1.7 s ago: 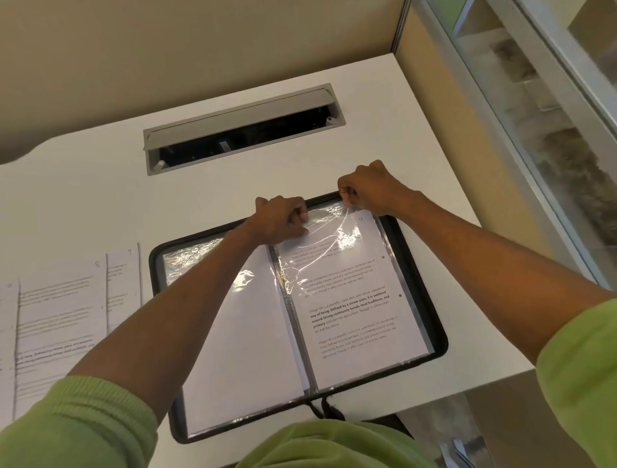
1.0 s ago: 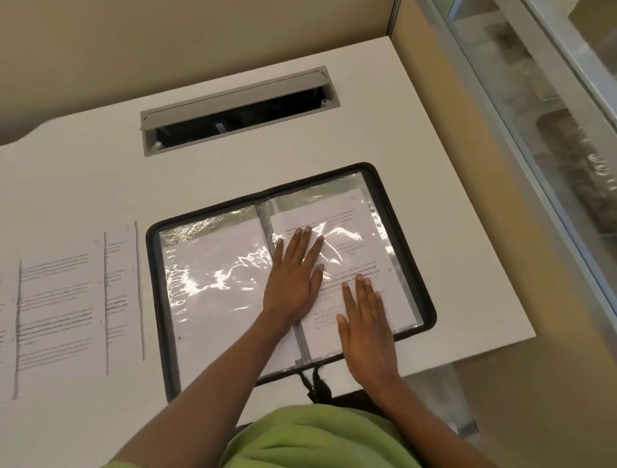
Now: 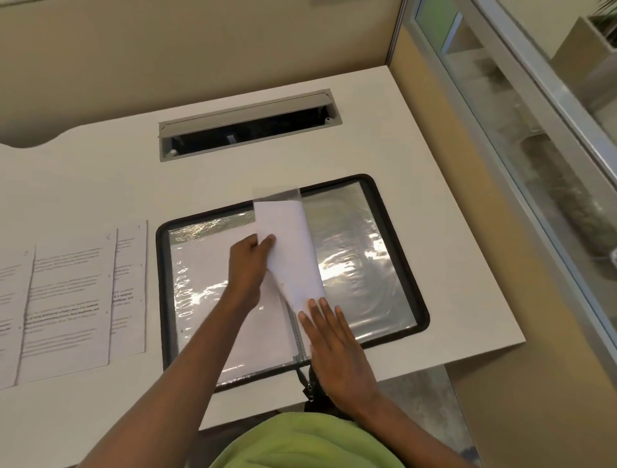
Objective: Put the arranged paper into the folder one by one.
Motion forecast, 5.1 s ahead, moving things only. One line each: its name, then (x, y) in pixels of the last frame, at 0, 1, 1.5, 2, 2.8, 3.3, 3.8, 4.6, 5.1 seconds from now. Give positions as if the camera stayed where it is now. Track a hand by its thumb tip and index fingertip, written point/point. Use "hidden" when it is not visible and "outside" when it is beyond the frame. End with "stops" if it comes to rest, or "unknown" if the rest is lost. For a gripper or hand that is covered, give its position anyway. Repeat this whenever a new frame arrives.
black zip folder with clear sleeves: (289, 280) (300, 283) (319, 283) (332, 280) stops
printed paper sheet: (289, 251) (231, 306) (241, 306) stops
printed paper sheet marked 5: hidden hidden hidden outside outside outside outside (30, 313) (218, 296)
left hand: (271, 234)/(272, 249) (213, 279)/(198, 254) (213, 285)/(197, 258) (105, 301)/(84, 272) outside outside outside outside (177, 279)/(183, 269)
right hand: (317, 347)/(306, 309) (246, 327)/(248, 289) (242, 324)/(248, 287) (129, 322)/(146, 285) outside outside outside (68, 293)/(67, 282) (244, 271)/(247, 258)

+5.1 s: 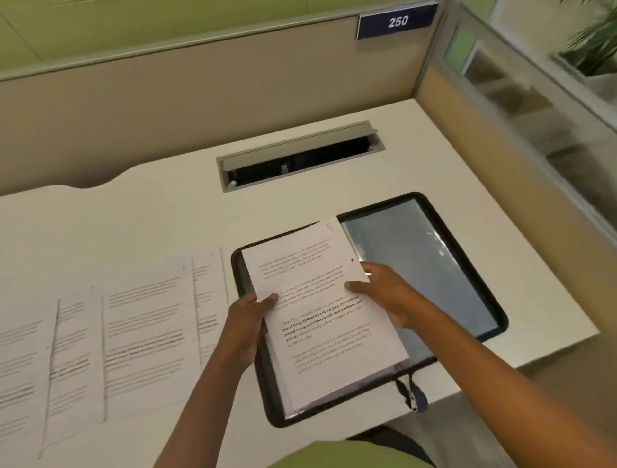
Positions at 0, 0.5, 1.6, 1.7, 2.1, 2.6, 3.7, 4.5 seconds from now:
black zip folder with clear sleeves: (371, 304) (371, 304) (347, 313) (346, 313) (348, 312) (354, 313) (361, 311) (366, 299)
printed paper sheet marked 5: (320, 311) (427, 274) (471, 247) (476, 242) (470, 185) (393, 120) (357, 175) (356, 181)
left hand: (277, 297)/(277, 288) (354, 257)/(346, 241) (360, 221)/(368, 222) (363, 217)/(366, 219) (364, 221)/(365, 220) (368, 220)/(366, 223) (381, 211)/(378, 208) (419, 198)/(419, 194)
right hand: (346, 284)/(342, 272) (448, 256)/(440, 246) (492, 234)/(488, 224) (496, 230)/(494, 220) (496, 179)/(492, 167) (419, 113)/(412, 106) (377, 166)/(370, 165) (382, 167)/(374, 168)

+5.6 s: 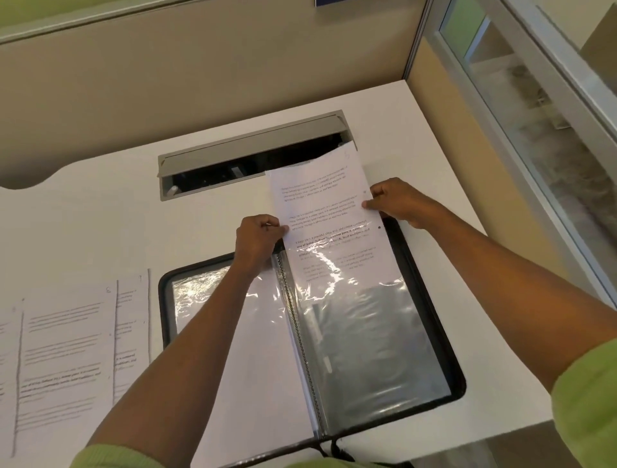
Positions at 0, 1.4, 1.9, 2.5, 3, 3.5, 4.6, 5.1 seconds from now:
printed paper sheet marked 5: (330, 227) (347, 278) (352, 295) (357, 303) (361, 317) (363, 320) (361, 331) (361, 331)
left hand: (287, 229)/(282, 231) (288, 235)/(283, 225) (301, 241)/(294, 235) (307, 252)/(303, 240) (313, 254)/(310, 246) (323, 254)/(323, 245) (326, 298)/(327, 271) (342, 321)/(337, 291)
right hand: (363, 205)/(361, 202) (364, 214)/(366, 210) (365, 228)/(363, 219) (368, 233)/(364, 221) (372, 238)/(371, 231) (371, 233)/(371, 230) (359, 309)/(365, 275) (390, 390)/(415, 358)

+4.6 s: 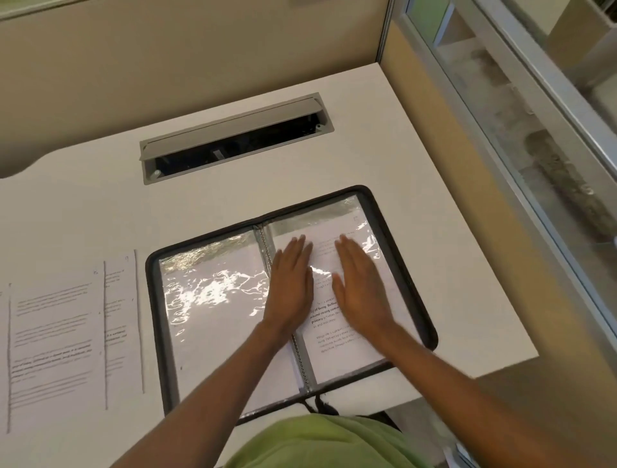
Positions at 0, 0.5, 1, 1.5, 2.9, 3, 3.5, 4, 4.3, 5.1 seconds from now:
black zip folder with clear sleeves: (287, 307) (289, 309) (288, 311) (292, 309) (304, 304) stops
printed paper sheet marked 5: (339, 294) (339, 294) (316, 274) (233, 337) (246, 330) stops
printed paper sheet marked 6: hidden hidden hidden hidden outside outside outside outside outside (82, 357)
left hand: (307, 266)/(307, 241) (322, 287)/(317, 259) (279, 263)/(292, 253) (181, 307)/(182, 313) outside outside outside outside outside (20, 356)/(23, 351)
right hand: (337, 273)/(342, 242) (369, 347)/(391, 316) (346, 364)/(339, 324) (285, 341)/(288, 306) (4, 375)/(15, 335) outside outside outside outside (121, 340)/(118, 323)

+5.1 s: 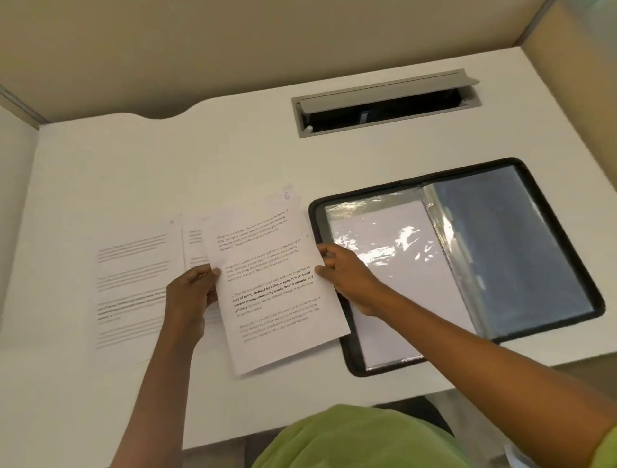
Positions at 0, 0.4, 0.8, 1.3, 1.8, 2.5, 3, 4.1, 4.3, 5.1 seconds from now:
black zip folder with clear sleeves: (455, 262) (455, 262) (455, 262) (425, 272) (428, 275) (430, 275) (432, 278) (431, 274) (433, 271) (436, 269)
printed paper sheet marked 6: (274, 282) (394, 262) (499, 244) (545, 231) (583, 198) (591, 170) (541, 62) (456, 131) (450, 129) (448, 135)
left hand: (219, 274)/(222, 270) (344, 256)/(346, 254) (421, 224)/(413, 211) (447, 192)/(447, 182) (459, 186)/(462, 181) (464, 180)/(463, 179) (471, 188)/(466, 186) (473, 177)/(472, 174) (502, 175)/(500, 180) (525, 161)/(533, 163)
right hand: (318, 269)/(311, 254) (427, 242)/(419, 230) (527, 231)/(516, 220) (580, 216)/(565, 209) outside/(593, 183) outside/(614, 154) (588, 50)/(576, 43) (476, 118)/(470, 109) (472, 119)/(465, 109) (481, 117)/(472, 117)

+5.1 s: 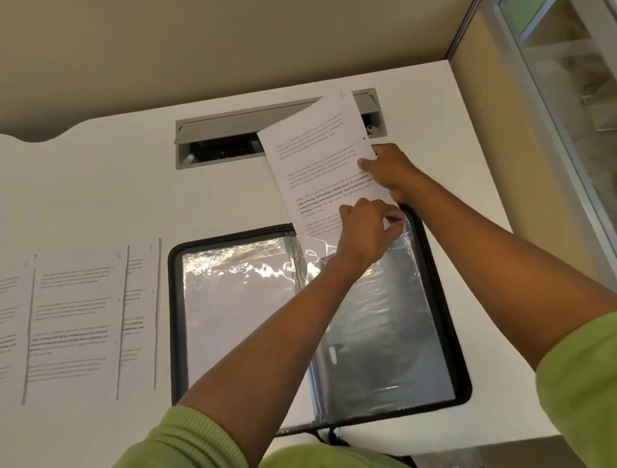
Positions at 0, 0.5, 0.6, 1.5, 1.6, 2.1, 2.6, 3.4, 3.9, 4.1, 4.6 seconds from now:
printed paper sheet marked 6: (328, 176) (330, 183) (330, 183) (346, 197) (347, 199) (355, 238) (360, 261) (369, 289) (372, 298) (375, 304) (375, 310)
left hand: (397, 219)/(407, 221) (397, 220)/(401, 223) (397, 221)/(400, 224) (294, 177)/(276, 171) (291, 179)/(289, 178) (299, 216)/(293, 219) (301, 224)/(294, 220) (321, 235)/(315, 221) (322, 230)/(324, 221) (324, 231)/(327, 226) (343, 243)/(343, 226)
right hand: (360, 159)/(357, 155) (358, 164)/(355, 161) (362, 167)/(358, 165) (384, 204)/(376, 191) (381, 204)/(374, 192) (384, 206)/(383, 201) (392, 211)/(407, 210) (388, 225)/(383, 209) (391, 224)/(387, 212) (390, 224)/(387, 215) (394, 225)/(392, 216)

